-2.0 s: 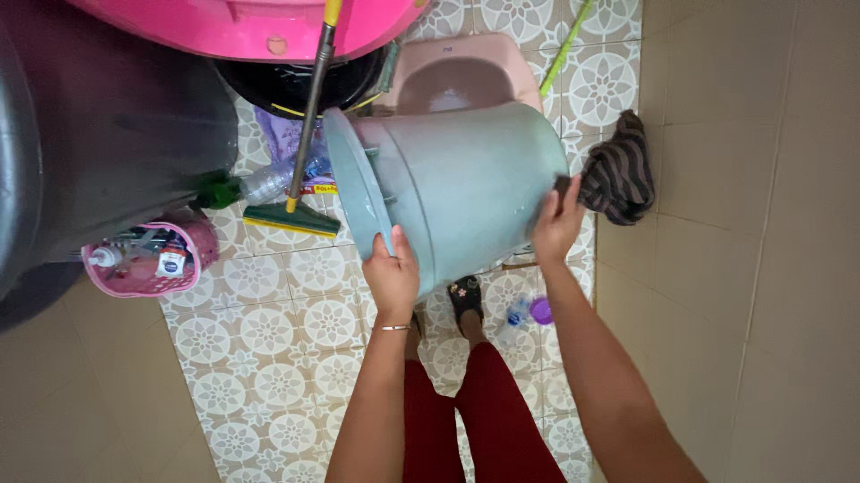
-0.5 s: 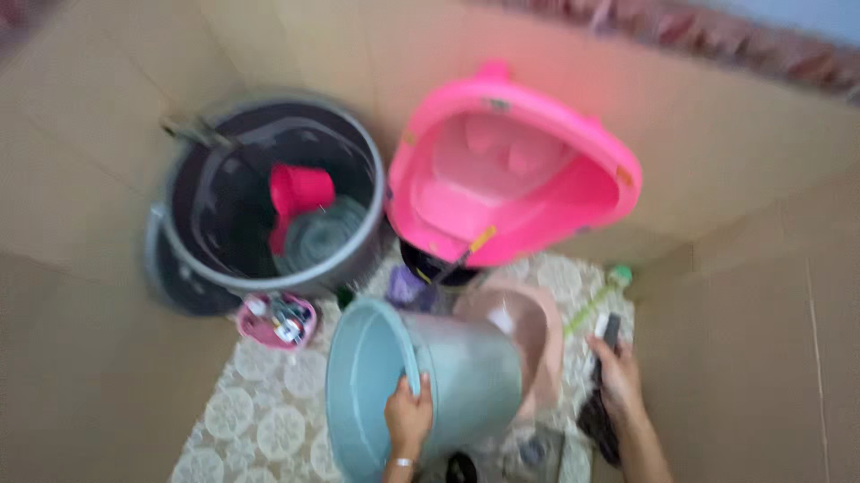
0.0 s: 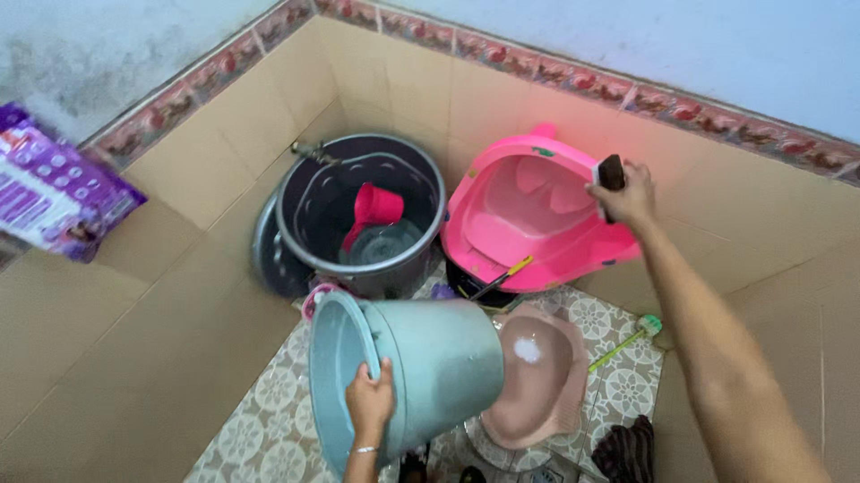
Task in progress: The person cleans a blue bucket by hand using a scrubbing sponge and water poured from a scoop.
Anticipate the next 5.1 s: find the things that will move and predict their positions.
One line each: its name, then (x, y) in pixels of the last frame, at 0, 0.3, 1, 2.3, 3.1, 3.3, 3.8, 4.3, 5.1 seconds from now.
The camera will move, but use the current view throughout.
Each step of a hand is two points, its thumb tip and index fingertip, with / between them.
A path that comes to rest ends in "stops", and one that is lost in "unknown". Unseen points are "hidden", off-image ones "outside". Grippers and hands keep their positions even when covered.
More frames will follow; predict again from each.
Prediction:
light blue plastic bucket: (406, 376) (369, 384) (398, 386) (412, 429) (446, 392) (478, 391) (509, 396) (546, 405) (554, 423)
dark scrub brush with white bristles: (610, 180) (608, 201) (724, 168) (546, 424) outside outside (667, 446) (529, 417) (593, 428)
bright pink baby bathtub: (537, 212) (544, 227) (640, 232) (592, 343) (590, 409) stops
left hand: (388, 360)/(377, 373) (351, 371)/(342, 385) (378, 370)/(365, 386) (375, 434)/(370, 449) (414, 400)/(404, 411) (457, 376)/(445, 389) (503, 394)/(493, 407) (494, 419)/(491, 432) (498, 424)/(493, 434)
right hand: (590, 189)/(611, 177) (591, 215)/(602, 205) (703, 187)/(730, 164) (557, 435)/(555, 417) (624, 470)/(645, 465) (636, 474)/(663, 466) (650, 436)/(663, 429) (526, 429)/(533, 399) (584, 428)/(599, 412)

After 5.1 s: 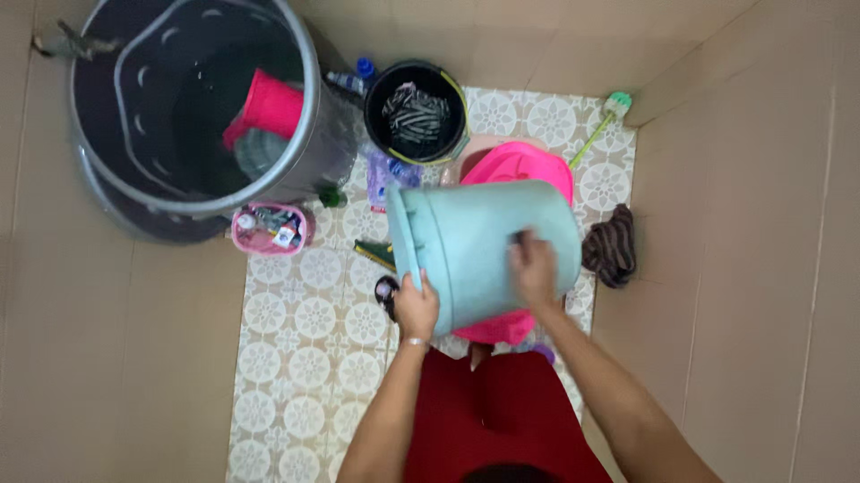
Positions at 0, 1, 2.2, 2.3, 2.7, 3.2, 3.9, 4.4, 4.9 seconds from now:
light blue plastic bucket: (481, 252) (491, 243) (495, 243) (496, 244) (495, 246) (495, 248) (499, 259) (491, 268) (493, 250)
dark scrub brush with white bristles: (520, 247) (594, 243) (588, 231) (588, 233) (488, 244) (493, 260) (509, 229) (511, 234) (598, 251)
left hand: (422, 269)/(419, 279) (433, 233)/(423, 246) (432, 275)/(427, 280) (438, 278)/(432, 279) (428, 218)/(415, 235) (425, 210)/(412, 225) (419, 248)/(421, 258) (439, 253)/(420, 259) (428, 287)/(420, 288)
right hand: (512, 249)/(526, 230) (584, 238)/(609, 225) (574, 229)/(599, 213) (580, 234)/(606, 216) (483, 255)/(498, 228) (498, 265)/(518, 241) (508, 235)/(510, 223) (502, 236)/(519, 216) (590, 250)/(618, 237)

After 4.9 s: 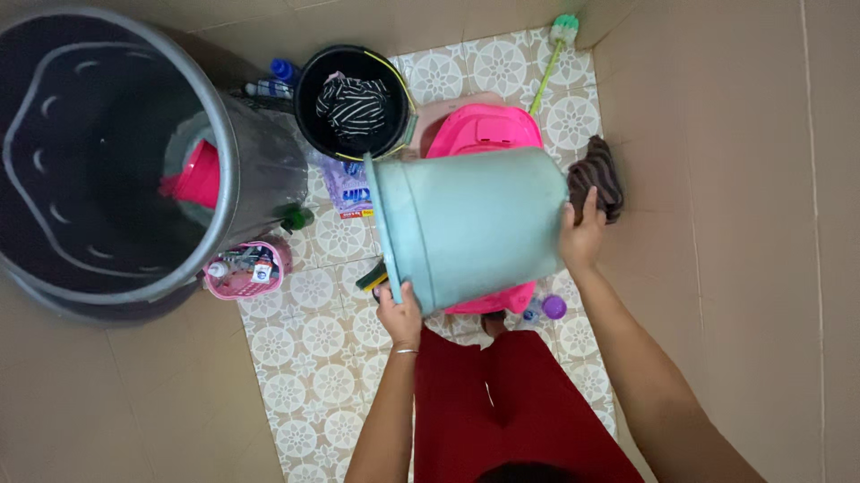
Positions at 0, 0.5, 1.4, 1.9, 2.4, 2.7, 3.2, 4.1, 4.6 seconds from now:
light blue plastic bucket: (466, 229) (479, 236) (472, 238) (481, 240) (477, 247) (475, 250) (476, 250) (420, 229) (424, 180)
dark scrub brush with white bristles: (576, 207) (561, 209) (517, 199) (464, 200) (435, 195) (432, 215) (521, 231) (608, 205) (508, 42)
left hand: (407, 280)/(400, 282) (407, 223)/(404, 241) (394, 258)/(396, 272) (403, 252)/(402, 268) (413, 257)/(409, 268) (413, 257)/(413, 272) (412, 253)/(410, 265) (422, 244)/(405, 258) (454, 218)/(420, 228)
right hand: (567, 208)/(595, 188) (547, 209)/(566, 191) (512, 207)/(517, 189) (463, 210)/(468, 190) (429, 199)/(439, 174) (426, 219)/(434, 194) (514, 239)/(519, 228) (590, 186)/(588, 192) (484, 42)/(483, 43)

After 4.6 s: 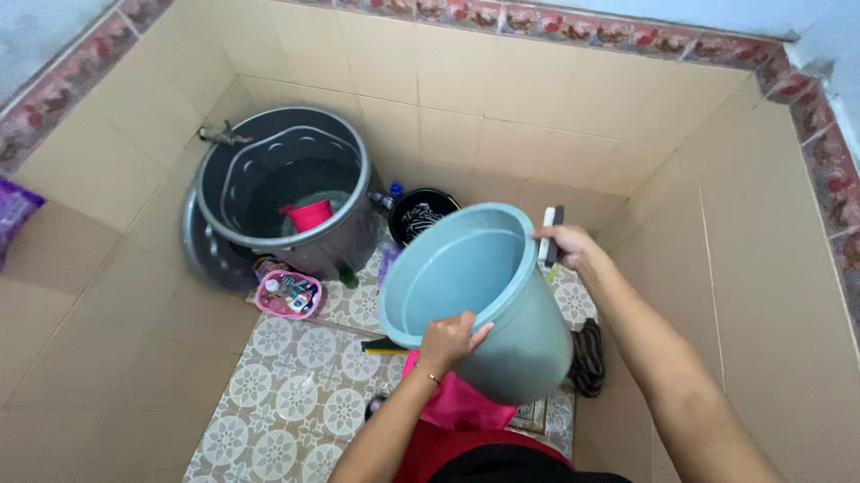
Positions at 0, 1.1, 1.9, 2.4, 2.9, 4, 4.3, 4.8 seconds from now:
light blue plastic bucket: (477, 302) (437, 347) (471, 359) (474, 363) (473, 370) (482, 355) (480, 350) (476, 351)
dark scrub brush with white bristles: (551, 235) (537, 370) (466, 339) (465, 365) (471, 370) (524, 346) (482, 335) (508, 330)
left hand: (491, 327)/(466, 328) (415, 334)/(411, 333) (425, 358)/(417, 367) (424, 350)/(416, 357) (412, 348)/(404, 354) (428, 368)/(425, 373) (426, 370)/(422, 373) (435, 378)/(430, 380)
right hand: (535, 231)/(535, 232) (521, 369)/(534, 359) (470, 346)/(481, 329) (467, 369)/(476, 349) (466, 381)/(478, 356) (517, 354)/(524, 346) (479, 341)/(485, 330) (501, 330)/(517, 313)

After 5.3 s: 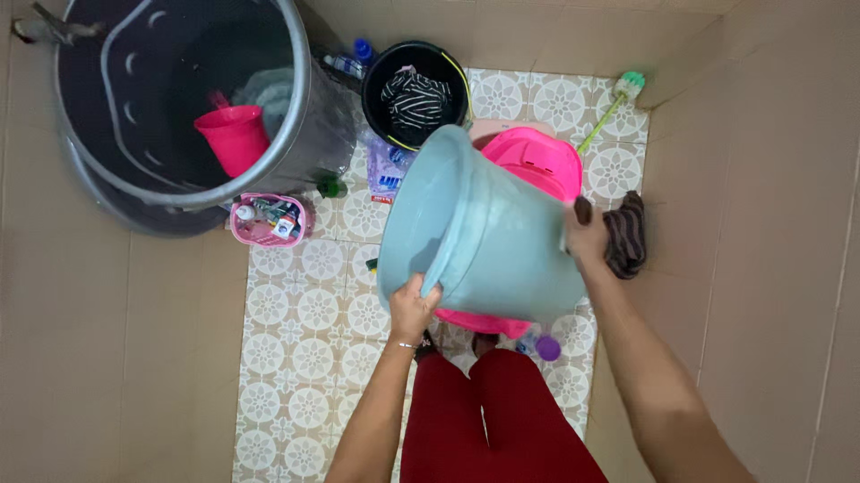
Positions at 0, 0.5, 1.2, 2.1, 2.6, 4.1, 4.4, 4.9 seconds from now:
light blue plastic bucket: (477, 235) (485, 242) (497, 235) (487, 241) (488, 242) (494, 252) (478, 257) (494, 226)
dark scrub brush with white bristles: (579, 217) (504, 182) (608, 243) (493, 243) (465, 224) (587, 228) (533, 211) (463, 210)
left hand: (438, 283)/(429, 282) (467, 282)/(446, 266) (423, 250)/(421, 257) (408, 258)/(407, 262) (408, 269)/(410, 275) (418, 286)/(417, 280) (425, 277)/(424, 275) (437, 273)/(437, 270)
right hand: (568, 208)/(576, 213) (492, 189)/(500, 181) (604, 232)/(628, 227) (487, 256)/(498, 223) (467, 236)/(474, 208) (573, 222)/(585, 216) (528, 193)/(521, 203) (452, 207)/(449, 202)

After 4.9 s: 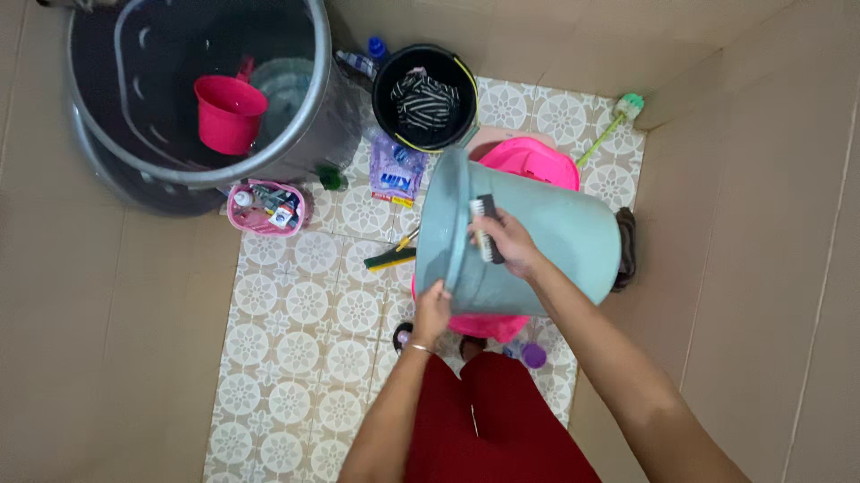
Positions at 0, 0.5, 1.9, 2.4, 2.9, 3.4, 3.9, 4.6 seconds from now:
light blue plastic bucket: (515, 246) (507, 283) (504, 273) (499, 275) (502, 280) (512, 278) (507, 287) (515, 256)
dark scrub brush with white bristles: (486, 228) (574, 276) (627, 259) (599, 230) (541, 223) (502, 215) (533, 247) (630, 258)
left hand: (452, 289)/(451, 284) (446, 237)/(433, 251) (427, 232)/(418, 250) (425, 237)/(410, 243) (427, 243)/(418, 260) (439, 243)/(430, 259) (439, 245)/(427, 263) (447, 275)/(441, 282)
right hand: (476, 225)/(472, 218) (560, 275)/(565, 273) (616, 258)/(630, 246) (588, 230)/(599, 221) (536, 221)/(540, 220) (498, 217)/(499, 207) (534, 252)/(542, 239) (624, 254)/(649, 239)

